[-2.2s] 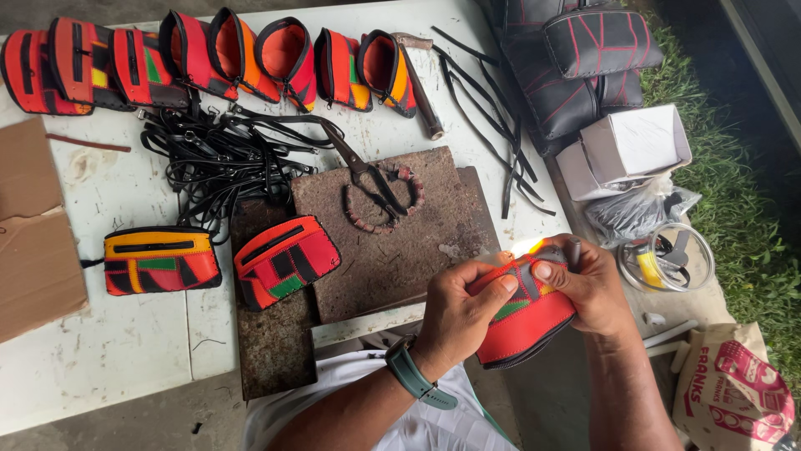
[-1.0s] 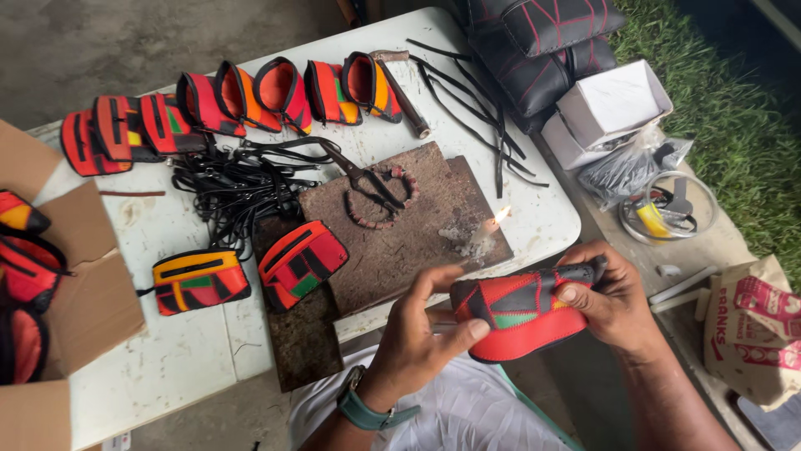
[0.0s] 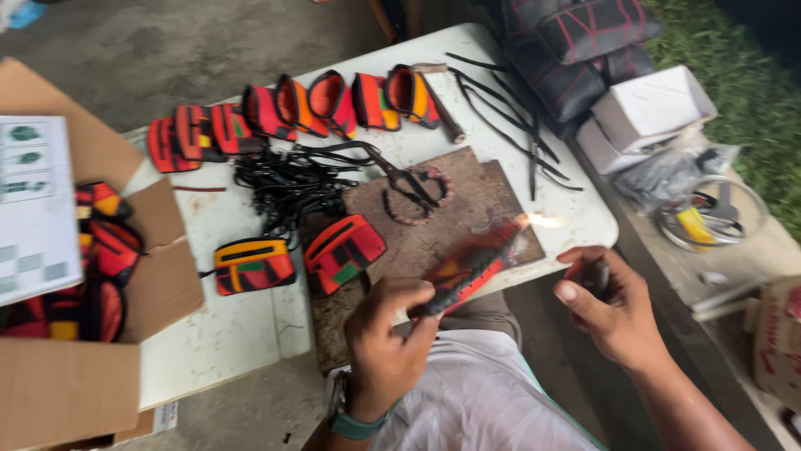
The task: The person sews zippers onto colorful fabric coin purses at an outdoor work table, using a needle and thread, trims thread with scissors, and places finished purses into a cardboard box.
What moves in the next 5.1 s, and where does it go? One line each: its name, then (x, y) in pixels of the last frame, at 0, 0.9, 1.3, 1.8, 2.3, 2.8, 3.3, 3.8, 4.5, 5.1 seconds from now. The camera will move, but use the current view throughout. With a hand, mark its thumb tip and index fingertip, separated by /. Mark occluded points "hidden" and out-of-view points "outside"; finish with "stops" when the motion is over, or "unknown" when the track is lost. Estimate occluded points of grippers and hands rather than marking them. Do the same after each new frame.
red patchwork coin purse: (466, 273) (392, 269) (364, 258) (362, 261) (386, 287) (380, 282) (511, 331) (537, 339) (569, 319) (575, 282)
short dark metal punch: (599, 277) (469, 286) (467, 267) (465, 264) (451, 279) (447, 287) (505, 291) (564, 294) (586, 257) (576, 220)
left hand: (438, 309)/(429, 291) (368, 271)/(377, 240) (335, 266)/(343, 235) (341, 279)/(341, 245) (420, 363)/(404, 310) (346, 299)/(362, 271) (499, 309)/(512, 300) (515, 288)/(516, 276) (541, 276)/(524, 272) (540, 239)/(525, 229)
right hand: (561, 292)/(557, 266) (463, 266)/(429, 244) (434, 283)/(429, 250) (434, 278)/(431, 251) (418, 311)/(413, 276) (419, 315)/(411, 282) (534, 323)/(525, 269) (534, 312)/(532, 280) (565, 266)/(549, 255) (576, 225)/(550, 225)

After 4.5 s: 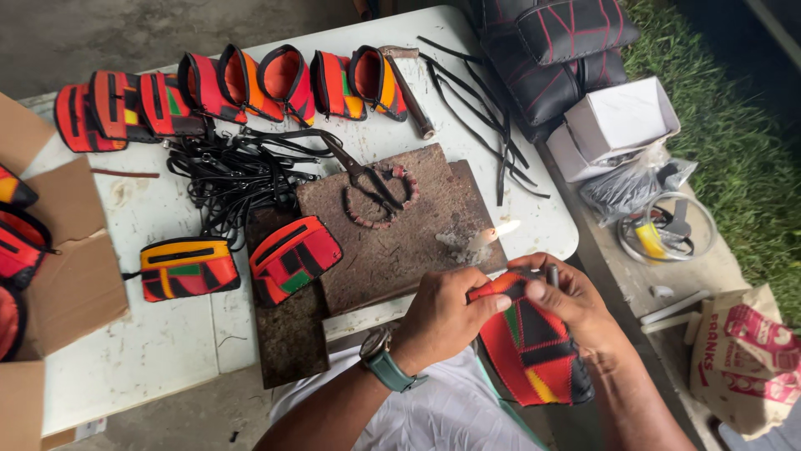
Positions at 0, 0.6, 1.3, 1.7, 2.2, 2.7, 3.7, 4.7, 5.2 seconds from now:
red patchwork coin purse: (532, 345) (547, 311) (547, 308) (546, 307) (546, 347) (413, 293) (116, 195) stops
yellow-topped patchwork coin purse: (188, 268) (188, 268) (188, 268) (188, 268) (188, 268) (188, 268) (188, 268) (367, 346) (341, 301)
short dark metal punch: (552, 277) (544, 237) (544, 233) (543, 232) (553, 270) (502, 323) (402, 313) (383, 304) (363, 258)
left hand: (506, 300)/(489, 293) (507, 260)/(492, 246) (504, 256)/(491, 241) (503, 255)/(483, 258) (510, 313)/(490, 271) (360, 293)/(342, 275) (79, 167)/(21, 152) (343, 334)/(345, 319) (318, 293)/(322, 289)
right hand: (531, 287)/(514, 271) (544, 244)/(518, 239) (543, 240)/(517, 238) (542, 241)/(515, 239) (544, 285)/(520, 269) (548, 305)/(460, 284) (376, 322)/(373, 300) (380, 336)/(356, 308) (345, 287)/(349, 277)

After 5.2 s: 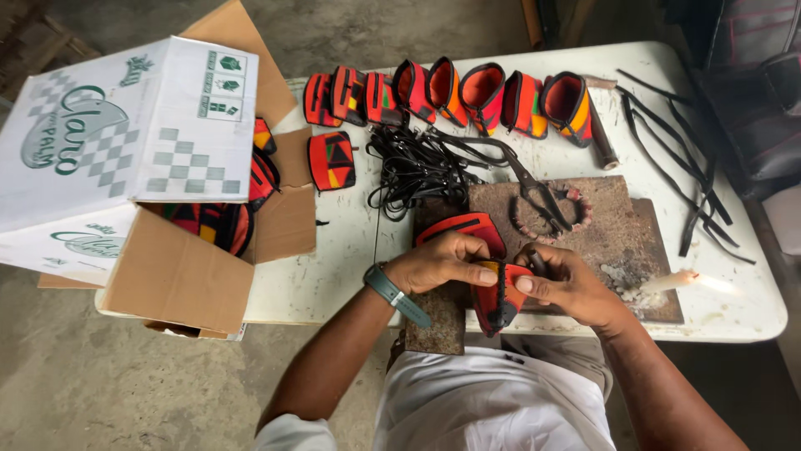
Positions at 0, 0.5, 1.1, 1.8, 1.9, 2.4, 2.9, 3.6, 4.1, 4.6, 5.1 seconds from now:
yellow-topped patchwork coin purse: (499, 296) (502, 293) (616, 384) (678, 369) (679, 368) (695, 365) (694, 375) (471, 307) (460, 296) (426, 299) (441, 305)
scissors with wrapped handles: (532, 190) (532, 190) (532, 190) (532, 190) (532, 190) (532, 190) (532, 190) (532, 190) (538, 187) (557, 321) (503, 314)
short dark metal punch: (538, 262) (543, 266) (673, 399) (759, 402) (759, 404) (776, 382) (786, 379) (536, 242) (524, 247) stops
left hand: (491, 279)/(490, 278) (501, 266)/(488, 261) (601, 358)/(599, 347) (655, 349)/(662, 345) (653, 346)/(658, 348) (681, 355)/(678, 339) (679, 362)/(672, 346) (454, 293)/(447, 283) (446, 275)/(439, 261) (401, 296)/(392, 289) (419, 306)/(410, 297)
right hand: (515, 282)/(515, 276) (523, 283)/(532, 276) (624, 399)/(650, 387) (697, 383)/(726, 384) (695, 383)/(726, 384) (716, 366)/(739, 366) (721, 370)/(744, 366) (516, 236)/(533, 212) (508, 202)/(540, 197) (512, 324)/(539, 304) (490, 343)/(520, 303)

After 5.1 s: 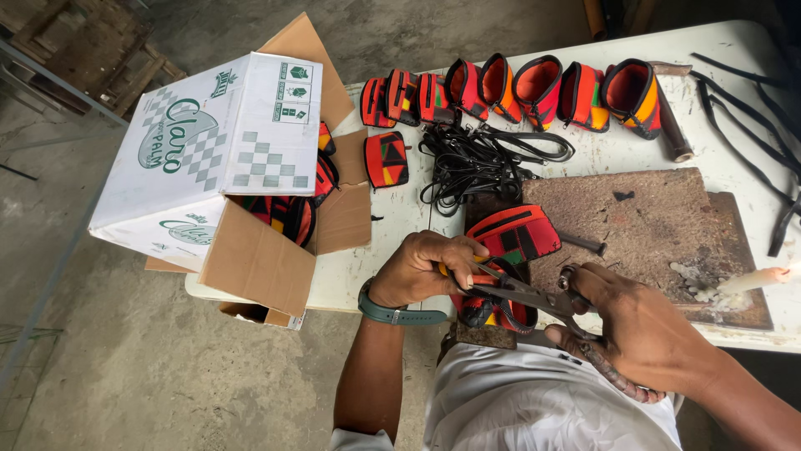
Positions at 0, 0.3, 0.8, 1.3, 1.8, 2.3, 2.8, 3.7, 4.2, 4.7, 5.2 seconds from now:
yellow-topped patchwork coin purse: (493, 296) (489, 296) (487, 287) (493, 289) (552, 301) (778, 368) outside (789, 336) (775, 323) outside outside
scissors with wrapped handles: (558, 309) (559, 312) (588, 207) (604, 191) stops
short dark metal punch: (582, 243) (582, 243) (596, 251) (612, 260) (630, 271) outside outside outside outside outside outside
left hand: (472, 294)/(463, 284) (467, 293)/(458, 284) (467, 289)/(458, 278) (471, 286)/(463, 277) (526, 290)/(515, 280) (751, 380)/(756, 347) outside/(798, 338) (759, 304)/(777, 290) (760, 277)/(787, 266) outside/(792, 314) outside/(785, 297)
right hand: (544, 333)/(575, 295) (559, 332)/(581, 312) (570, 239)/(600, 201) (567, 221)/(551, 215) (614, 270)/(605, 265) outside/(792, 351) outside outside outside/(779, 319) outside outside

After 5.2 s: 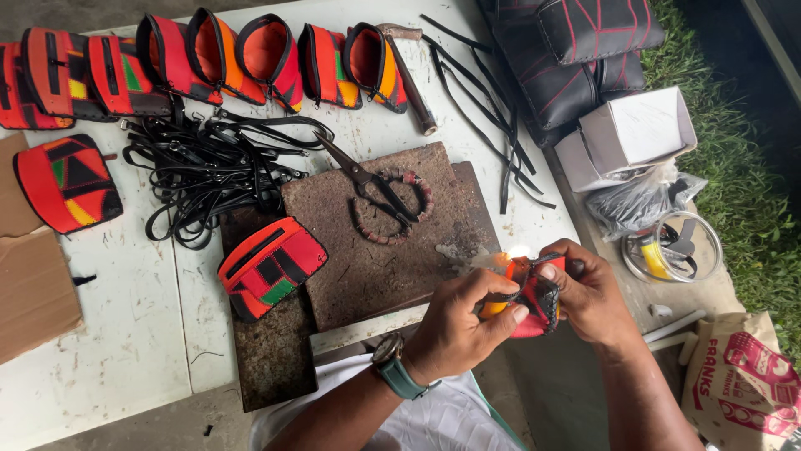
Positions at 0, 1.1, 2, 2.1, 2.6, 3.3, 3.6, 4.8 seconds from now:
yellow-topped patchwork coin purse: (528, 298) (511, 371) (474, 422) (473, 390) (492, 390) (551, 344) (558, 336) (545, 385)
short dark metal punch: (574, 267) (623, 368) (516, 351) (523, 355) (561, 375) (576, 278) (574, 267) (610, 352)
left hand: (524, 315)/(509, 292) (480, 371)/(487, 371) (429, 431)/(455, 411) (449, 421)/(457, 404) (501, 408)/(479, 372) (517, 294)/(518, 295) (517, 284)/(521, 284) (529, 351)/(525, 331)
right hand: (550, 271)/(542, 271) (586, 391)/(562, 313) (500, 360)/(491, 365) (500, 332)/(482, 334) (509, 386)/(509, 355) (553, 275)/(534, 283) (549, 265)/(527, 273) (562, 362)/(561, 349)

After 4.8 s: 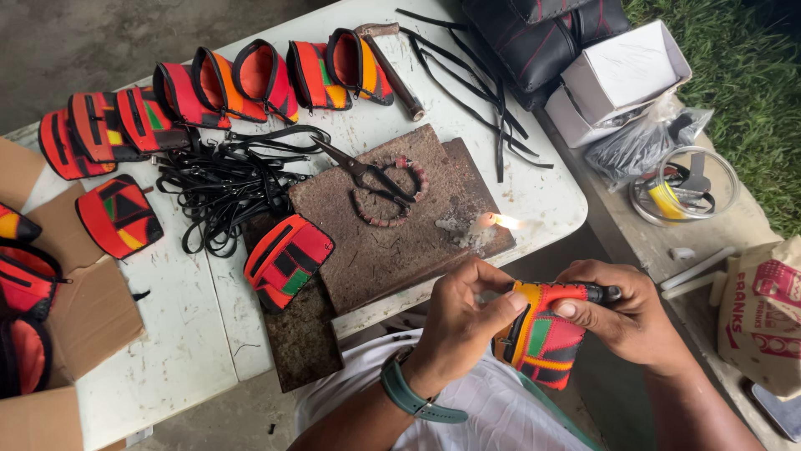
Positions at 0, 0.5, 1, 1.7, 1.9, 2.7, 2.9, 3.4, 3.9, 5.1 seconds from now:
yellow-topped patchwork coin purse: (544, 332) (521, 330) (483, 349) (524, 351) (527, 333) (531, 289) (532, 285) (533, 276) (493, 326) (412, 317)
short dark metal punch: (608, 293) (598, 345) (552, 302) (577, 293) (578, 280) hidden hidden hidden (571, 301) (469, 310)
left hand: (518, 299)/(516, 283) (481, 323)/(493, 326) (459, 335)/(465, 324) (510, 300)/(511, 283) (514, 285)/(512, 279) (511, 238)/(504, 244) (510, 236)/(504, 245) (508, 226)/(510, 239) (469, 320)/(458, 260) (372, 345)/(350, 306)
right hand: (562, 310)/(561, 298) (547, 359)/(540, 324) (521, 319)/(518, 298) (546, 298)/(529, 284) (547, 276)/(527, 267) (547, 238)/(522, 234) (547, 241)/(520, 233) (548, 235)/(518, 230) (525, 334)/(523, 284) (427, 338)/(421, 298)

